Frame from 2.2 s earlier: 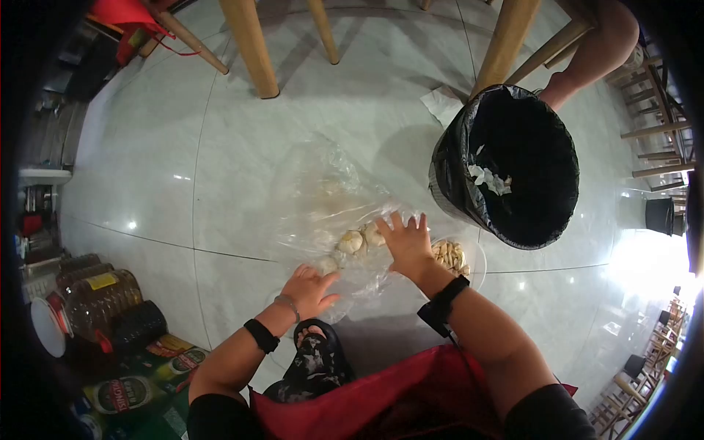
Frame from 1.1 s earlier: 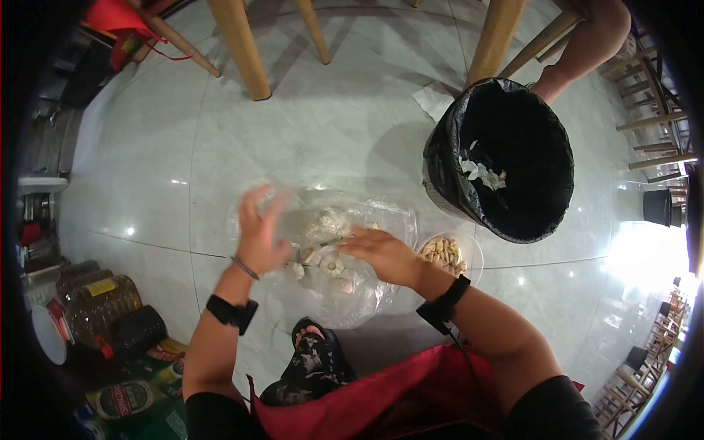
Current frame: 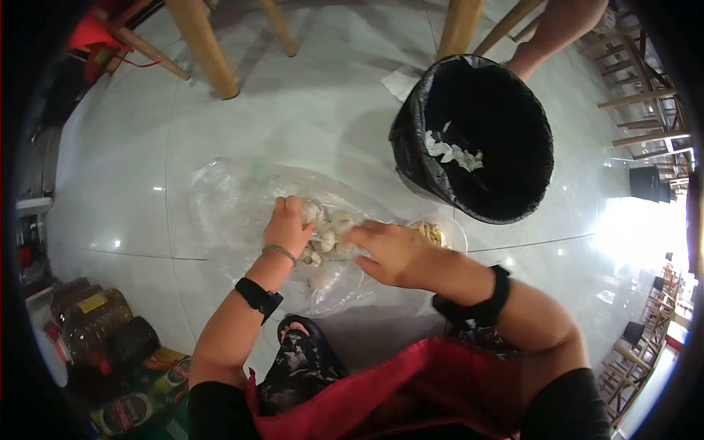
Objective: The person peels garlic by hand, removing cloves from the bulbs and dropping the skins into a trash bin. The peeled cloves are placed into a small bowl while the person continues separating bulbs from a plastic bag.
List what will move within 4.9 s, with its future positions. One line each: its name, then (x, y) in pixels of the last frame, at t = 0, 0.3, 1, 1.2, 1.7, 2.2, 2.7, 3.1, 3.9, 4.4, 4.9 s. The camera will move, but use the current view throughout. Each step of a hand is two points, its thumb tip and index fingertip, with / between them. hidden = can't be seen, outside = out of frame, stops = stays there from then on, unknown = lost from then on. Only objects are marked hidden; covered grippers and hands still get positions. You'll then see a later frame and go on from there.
white garlic bulb: (309, 213) (313, 215) (293, 193) (313, 71) (433, 49) (461, 125) (472, 133) (446, 158) (440, 145) (454, 138) (451, 154)
black lined trash bin: (475, 140) (475, 140) (475, 140) (475, 140) (463, 138) (465, 146) (450, 147) stops
left hand: (307, 227)/(297, 201) (313, 230)/(306, 201) (289, 197)/(280, 164) (294, 39)/(321, 46) (452, 14)/(451, 34) (480, 119)/(457, 94) (480, 102)/(466, 106) (470, 124)/(429, 97) (447, 105)/(440, 110) (474, 120)/(472, 106) (479, 142)/(467, 127)
right hand: (361, 266)/(350, 243) (541, 288)/(530, 282) (489, 271)/(491, 255) (464, 239)/(464, 235) (484, 214)/(482, 204) (537, 158)/(531, 141) (494, 176)/(505, 105) (475, 165)/(465, 139) (498, 146)/(496, 124) (476, 146)/(472, 108) (487, 149)/(470, 129)

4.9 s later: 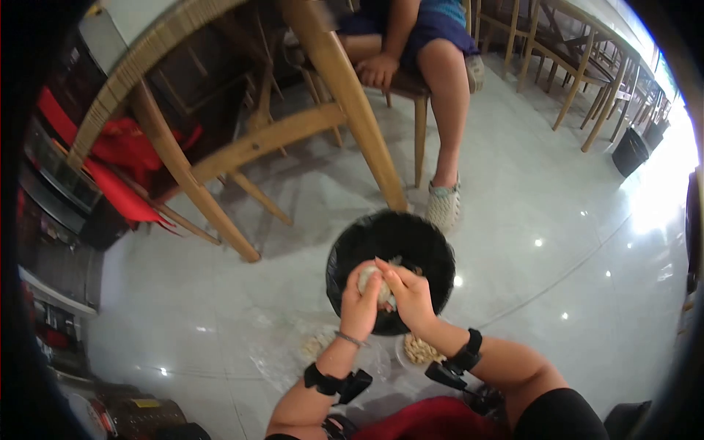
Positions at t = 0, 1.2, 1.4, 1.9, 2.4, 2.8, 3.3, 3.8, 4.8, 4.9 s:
white garlic bulb: (373, 283) (364, 281) (366, 284) (371, 278) (379, 268) (383, 283) (367, 272) (377, 284) (376, 268) (378, 273)
left hand: (376, 274)/(376, 264) (378, 287)/(363, 260) (378, 291)/(368, 264) (379, 289)/(372, 249) (394, 275)/(371, 242) (389, 277)/(383, 262) (365, 265)/(366, 253) (360, 265)/(370, 264) (381, 270)/(377, 250) (386, 278)/(381, 256)
right hand: (387, 274)/(378, 265) (383, 287)/(382, 281) (384, 288)/(384, 283) (390, 270)/(382, 272) (399, 267)/(395, 259) (407, 256)/(404, 255) (409, 260)/(404, 248) (376, 294)/(377, 249) (384, 283)/(387, 256) (385, 289)/(389, 259)

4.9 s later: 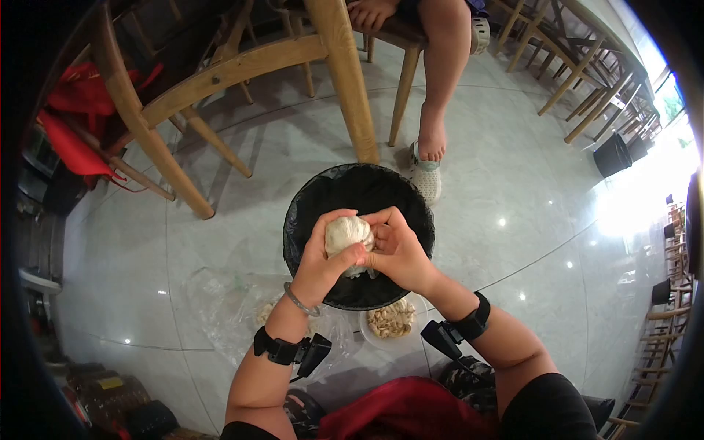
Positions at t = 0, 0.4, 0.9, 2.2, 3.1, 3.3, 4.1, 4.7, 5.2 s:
white garlic bulb: (349, 235) (347, 237) (346, 243) (359, 238) (380, 226) (383, 227) (360, 246) (366, 246) (346, 244)
left hand: (358, 243)/(353, 215) (348, 229)/(348, 219) (322, 212)/(344, 216) (328, 223)/(328, 213) (346, 237)/(324, 236) (347, 232)/(312, 249) (347, 230)/(350, 206) (391, 252)/(374, 209) (346, 228)/(353, 217)
right hand: (356, 256)/(362, 219) (350, 260)/(360, 225) (349, 269)/(360, 229) (366, 261)/(367, 218) (377, 247)/(389, 205) (378, 249)/(389, 200) (365, 242)/(368, 230) (386, 234)/(377, 240) (395, 233)/(368, 217)

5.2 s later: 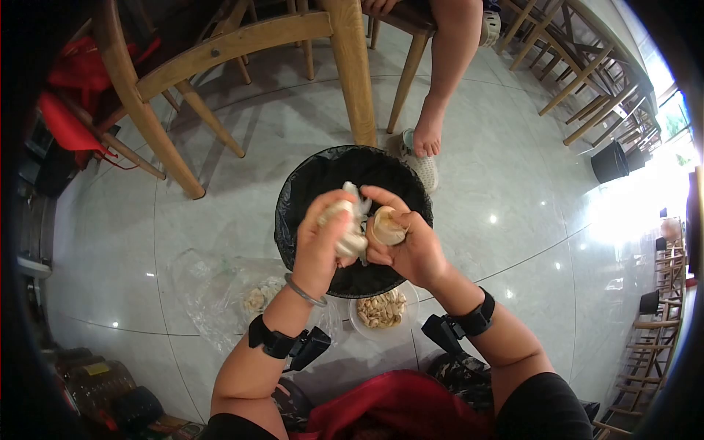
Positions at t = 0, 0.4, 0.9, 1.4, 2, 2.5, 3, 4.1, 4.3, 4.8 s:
white garlic bulb: (342, 227) (344, 213) (327, 217) (322, 200) (344, 215) (334, 207) (289, 201) (333, 206) (351, 218) (348, 236)
bunch of garlic cloves: (387, 225) (387, 233) (374, 230) (385, 233) (381, 244) (375, 242) (376, 328) hidden hidden hidden
left hand: (343, 210)/(351, 198) (358, 218)/(332, 187) (331, 198)/(330, 195) (326, 198)/(323, 184) (365, 228)/(352, 195) (327, 201)/(343, 188) (272, 186)/(292, 188) (348, 220)/(332, 185) (368, 232)/(346, 194) (370, 248)/(354, 211)
right hand: (394, 217)/(366, 200) (382, 196)/(370, 213) (377, 211)/(363, 216) (379, 211)/(372, 212) (372, 209)/(362, 222) (379, 232)/(361, 220) (380, 343)/(372, 331) (440, 195)/(440, 187) (376, 230)/(371, 205) (365, 237)/(362, 221)

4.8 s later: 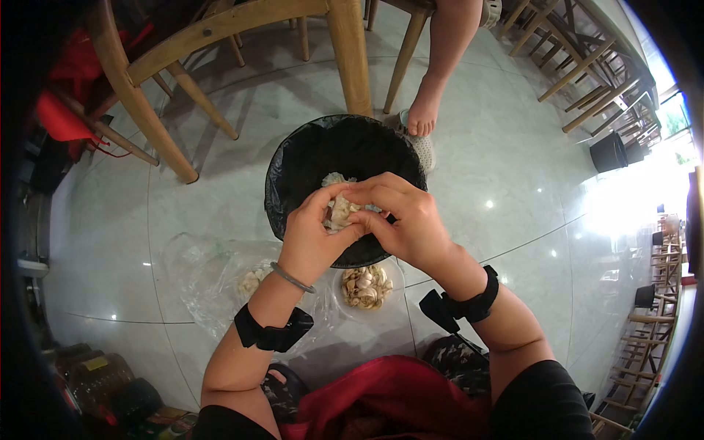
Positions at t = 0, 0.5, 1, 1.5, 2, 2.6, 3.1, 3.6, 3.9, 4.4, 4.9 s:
white garlic bulb: (342, 212) (348, 216) (336, 197) (348, 193) (347, 193) (348, 192) (335, 195) (344, 203) (350, 206) (349, 207) (333, 205)
left hand: (366, 226)/(349, 187) (363, 237)/(358, 193) (357, 217)/(342, 171) (364, 206)/(351, 164) (351, 196)/(350, 170) (348, 190)/(346, 171) (310, 178)/(347, 177) (320, 189)/(346, 185) (330, 195)/(353, 186) (323, 196)/(351, 188) (307, 185)/(343, 186)
right hand: (360, 213)/(357, 196) (373, 185)/(371, 185) (380, 189)/(373, 167) (353, 206)/(352, 172) (358, 217)/(350, 174) (362, 192)/(359, 176) (391, 172)/(387, 171) (337, 217)/(344, 185) (350, 209)/(344, 190) (366, 197)/(349, 187) (393, 183)/(364, 175)

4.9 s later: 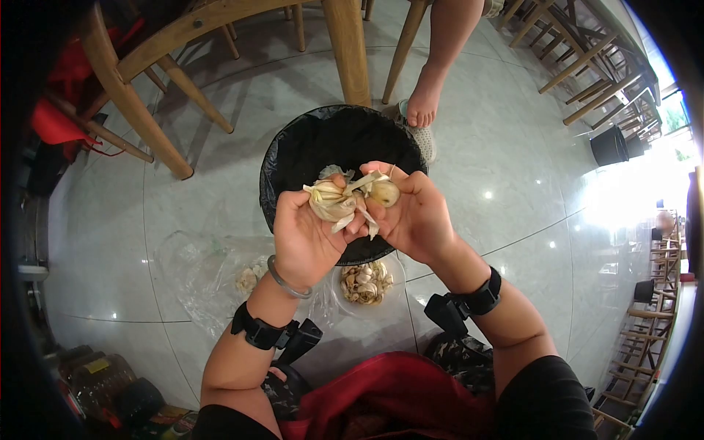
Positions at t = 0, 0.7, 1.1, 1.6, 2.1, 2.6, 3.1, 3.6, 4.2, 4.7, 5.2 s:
white garlic bulb: (331, 202) (337, 207) (321, 204) (344, 201) (348, 192) (344, 197) (341, 201) (341, 201) (346, 195) (351, 202) (348, 194)
small cluster of garlic cloves: (383, 192) (370, 191) (382, 170) (379, 213) (392, 215) (411, 191) (404, 204) (411, 186) (395, 208) (399, 206) hidden
left hand: (303, 182)/(341, 182) (352, 203)/(345, 193) (346, 197)/(336, 200) (355, 216)/(341, 173) (341, 191)/(356, 183) (349, 204)/(350, 175) (347, 211)/(354, 179) (334, 207)/(347, 179) (351, 207)/(348, 174) (349, 213)/(357, 176) (352, 205)/(351, 166)
right hand: (394, 178)/(363, 170) (367, 197)/(352, 181) (378, 172)/(376, 155) (346, 219)/(350, 188) (377, 191)/(355, 174) (378, 182)/(374, 172) (369, 202)/(365, 187) (384, 177)/(381, 168) (356, 213)/(356, 176) (362, 213)/(363, 186) (370, 193)/(364, 176)

